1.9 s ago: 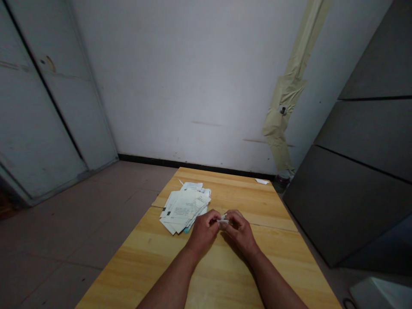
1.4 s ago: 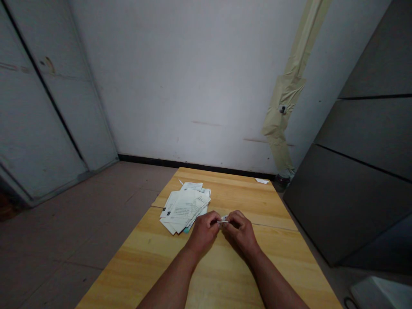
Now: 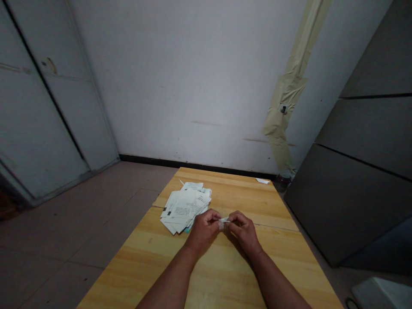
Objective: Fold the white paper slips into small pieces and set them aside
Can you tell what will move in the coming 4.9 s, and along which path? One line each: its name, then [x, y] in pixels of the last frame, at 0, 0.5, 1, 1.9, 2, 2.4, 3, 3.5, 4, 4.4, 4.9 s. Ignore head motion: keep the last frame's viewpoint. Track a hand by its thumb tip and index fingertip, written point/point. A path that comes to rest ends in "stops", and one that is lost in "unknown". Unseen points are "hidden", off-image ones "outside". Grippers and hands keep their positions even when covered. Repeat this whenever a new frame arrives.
left hand: [222, 223]/[221, 221] [222, 223]/[222, 217] [225, 224]/[222, 213] [213, 230]/[219, 234] unknown
right hand: [227, 223]/[230, 225] [226, 222]/[231, 223] [226, 222]/[229, 224] [230, 234]/[225, 236] [231, 233]/[227, 236] [224, 229]/[225, 231] [231, 233]/[226, 227] [236, 231]/[225, 215] [230, 228]/[223, 214] [229, 225]/[224, 212] [228, 226]/[223, 212]

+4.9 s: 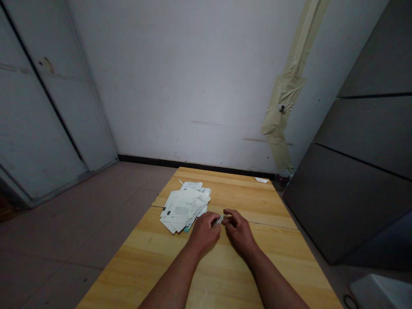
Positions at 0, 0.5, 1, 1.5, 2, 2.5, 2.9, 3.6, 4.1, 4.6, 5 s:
left hand: [218, 224]/[223, 222] [217, 219]/[223, 214] [218, 223]/[219, 207] [219, 224]/[218, 207] [219, 218]/[220, 215] unknown
right hand: [228, 225]/[223, 212] [225, 224]/[222, 213] [224, 223]/[224, 213] [224, 221]/[227, 217] [224, 220]/[226, 215] [224, 223]/[223, 213] [223, 225]/[224, 223] [225, 222]/[224, 217] stops

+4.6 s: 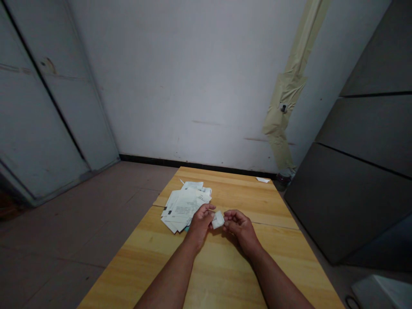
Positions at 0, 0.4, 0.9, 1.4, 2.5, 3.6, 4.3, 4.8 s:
small folded white paper slip: [218, 220] [218, 219] [217, 223] [220, 226] [222, 225] stops
left hand: [216, 212]/[214, 209] [217, 212]/[214, 208] [217, 214]/[217, 210] [215, 229]/[220, 229] [215, 219]/[214, 222] [214, 218]/[215, 218] [215, 222]/[220, 222] [214, 224]/[220, 221]
right hand: [224, 223]/[225, 217] [225, 223]/[226, 216] [224, 228]/[217, 227] [225, 228]/[223, 230] [227, 219]/[227, 223] stops

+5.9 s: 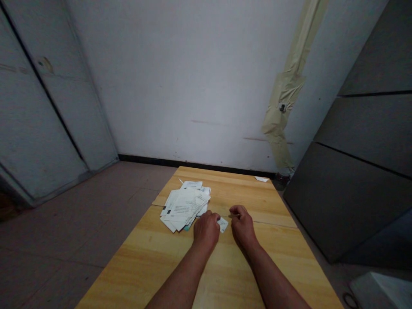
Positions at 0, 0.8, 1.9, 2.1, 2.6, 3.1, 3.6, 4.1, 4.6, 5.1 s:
small folded white paper slip: [223, 225] [220, 225] [218, 223] [219, 221] [219, 221] [219, 220] [221, 215] [222, 215] [221, 222] [223, 221]
right hand: [234, 220]/[230, 214] [227, 223]/[222, 220] [225, 223]/[220, 218] [224, 223]/[217, 217] [224, 224]/[216, 219] [225, 225]/[216, 215] [230, 216]/[227, 206] [222, 217]/[222, 220] [225, 221]/[224, 225] [232, 226]/[228, 228]

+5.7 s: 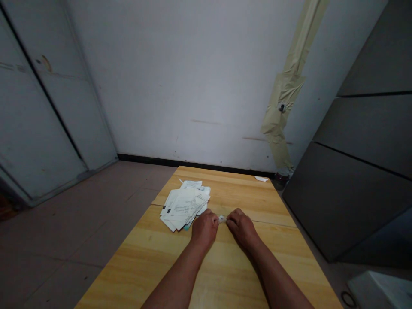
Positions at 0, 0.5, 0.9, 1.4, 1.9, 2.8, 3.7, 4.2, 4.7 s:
right hand: [229, 220]/[226, 223] [228, 217]/[228, 222] [228, 217]/[228, 220] [230, 218]/[228, 220] [234, 222]/[229, 221] [232, 223]/[229, 221] [231, 223]/[227, 218] [229, 223]/[228, 224] [226, 216]/[226, 212]

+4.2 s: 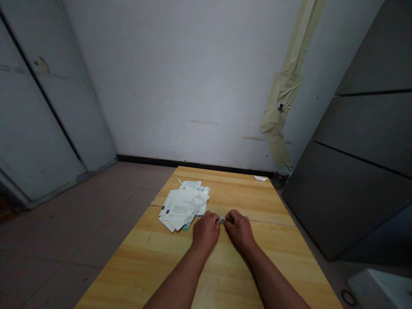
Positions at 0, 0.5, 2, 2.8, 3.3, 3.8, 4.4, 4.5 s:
left hand: [217, 223]/[218, 224] [216, 220]/[217, 224] [223, 224]/[225, 216] [222, 219]/[225, 215] [220, 218]/[222, 214] [219, 218]/[219, 214] [220, 219]/[217, 216] [221, 218]/[217, 217]
right hand: [228, 222]/[227, 224] [225, 216]/[225, 212] [220, 219]/[221, 213] [219, 221]/[217, 212] [222, 219]/[217, 215] [221, 220]/[217, 216] [220, 219]/[217, 218] [221, 220]/[217, 220]

